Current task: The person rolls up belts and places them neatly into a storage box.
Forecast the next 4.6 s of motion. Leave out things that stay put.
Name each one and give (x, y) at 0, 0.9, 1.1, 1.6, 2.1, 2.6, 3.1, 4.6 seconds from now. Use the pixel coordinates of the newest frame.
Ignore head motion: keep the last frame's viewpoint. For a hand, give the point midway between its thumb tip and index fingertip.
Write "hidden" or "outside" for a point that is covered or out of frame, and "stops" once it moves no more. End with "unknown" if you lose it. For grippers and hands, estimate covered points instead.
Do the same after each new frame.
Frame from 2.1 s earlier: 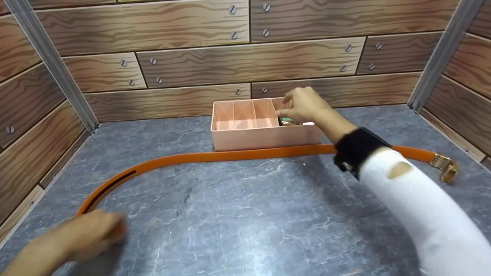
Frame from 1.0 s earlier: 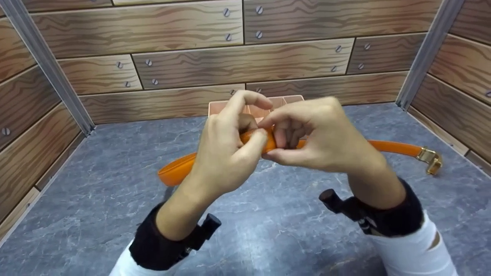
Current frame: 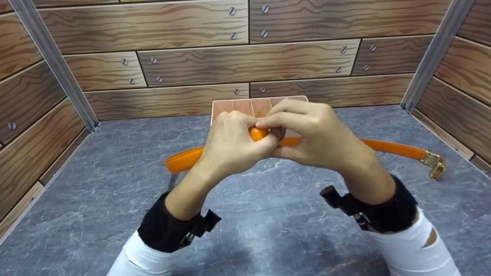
orange belt with gold buckle: (259, 134) (284, 139) (276, 143) (266, 143) (263, 146) (270, 147) (261, 144) (273, 151)
left hand: (272, 142) (283, 150) (278, 150) (291, 156) (279, 151) (295, 159) (272, 148) (294, 160)
right hand: (267, 143) (301, 147) (294, 153) (276, 158) (266, 152) (274, 158) (268, 151) (276, 162)

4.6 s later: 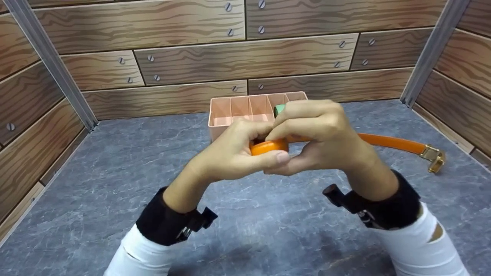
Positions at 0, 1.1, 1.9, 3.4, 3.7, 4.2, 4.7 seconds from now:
orange belt with gold buckle: (269, 147) (268, 151) (267, 151) (267, 154) (272, 153) (266, 155) (277, 155)
left hand: (290, 156) (287, 157) (293, 160) (281, 158) (293, 159) (285, 160) (301, 161)
right hand: (272, 158) (270, 160) (272, 163) (268, 163) (272, 164) (271, 160) (278, 166)

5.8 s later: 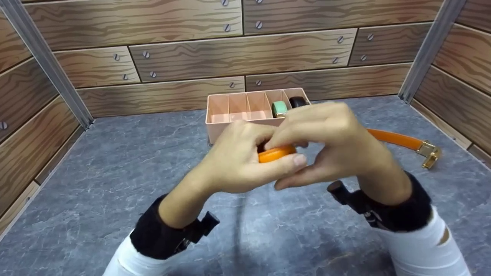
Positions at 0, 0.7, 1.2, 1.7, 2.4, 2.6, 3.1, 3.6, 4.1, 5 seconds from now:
left hand: (297, 163) (304, 157) (290, 164) (298, 156) (293, 162) (300, 161) (284, 164) (295, 156) (289, 166) (277, 163)
right hand: (276, 171) (282, 155) (274, 168) (276, 163) (275, 163) (279, 165) (279, 163) (277, 160) (278, 168) (271, 170)

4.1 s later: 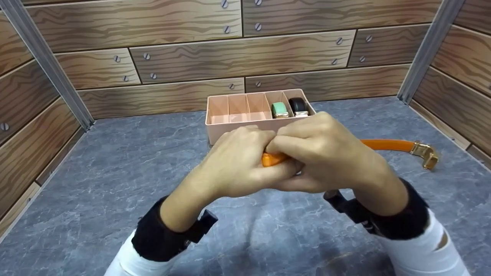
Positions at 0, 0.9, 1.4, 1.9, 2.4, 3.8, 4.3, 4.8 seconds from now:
orange belt with gold buckle: (273, 159) (266, 159) (271, 155) (271, 153) (279, 154) (286, 150) (272, 148) (278, 148)
left hand: (288, 167) (276, 163) (279, 161) (295, 155) (301, 166) (306, 158) (295, 159) (300, 157)
right hand: (277, 168) (270, 170) (270, 168) (276, 161) (279, 169) (285, 162) (273, 166) (280, 166)

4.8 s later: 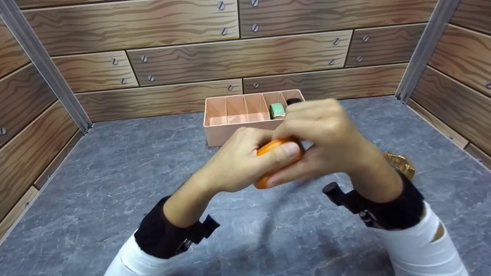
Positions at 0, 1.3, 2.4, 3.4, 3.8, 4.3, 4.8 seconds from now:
orange belt with gold buckle: (275, 150) (284, 156) (276, 147) (270, 148) (284, 148) (273, 151) (286, 143)
left hand: (297, 158) (301, 172) (294, 158) (297, 145) (301, 146) (300, 149) (300, 154)
right hand: (277, 167) (278, 176) (276, 167) (267, 168) (278, 158) (272, 172) (287, 152)

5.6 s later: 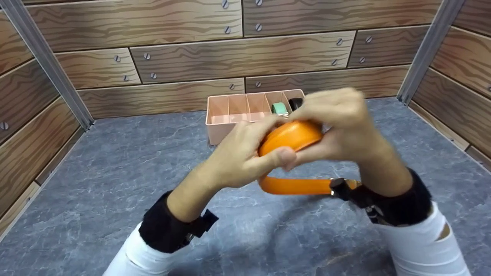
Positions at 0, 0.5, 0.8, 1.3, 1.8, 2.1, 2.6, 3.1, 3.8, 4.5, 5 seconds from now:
orange belt with gold buckle: (290, 141) (295, 125) (294, 128) (293, 139) (295, 144) (300, 139) (296, 142) (290, 144) (287, 143) (284, 147) (282, 150)
left hand: (302, 149) (304, 140) (300, 141) (304, 151) (303, 153) (310, 150) (306, 152) (300, 151) (298, 152) (295, 157) (294, 155)
right hand: (291, 151) (308, 117) (306, 122) (305, 136) (300, 138) (319, 119) (311, 127) (302, 131) (301, 129) (295, 135) (293, 133)

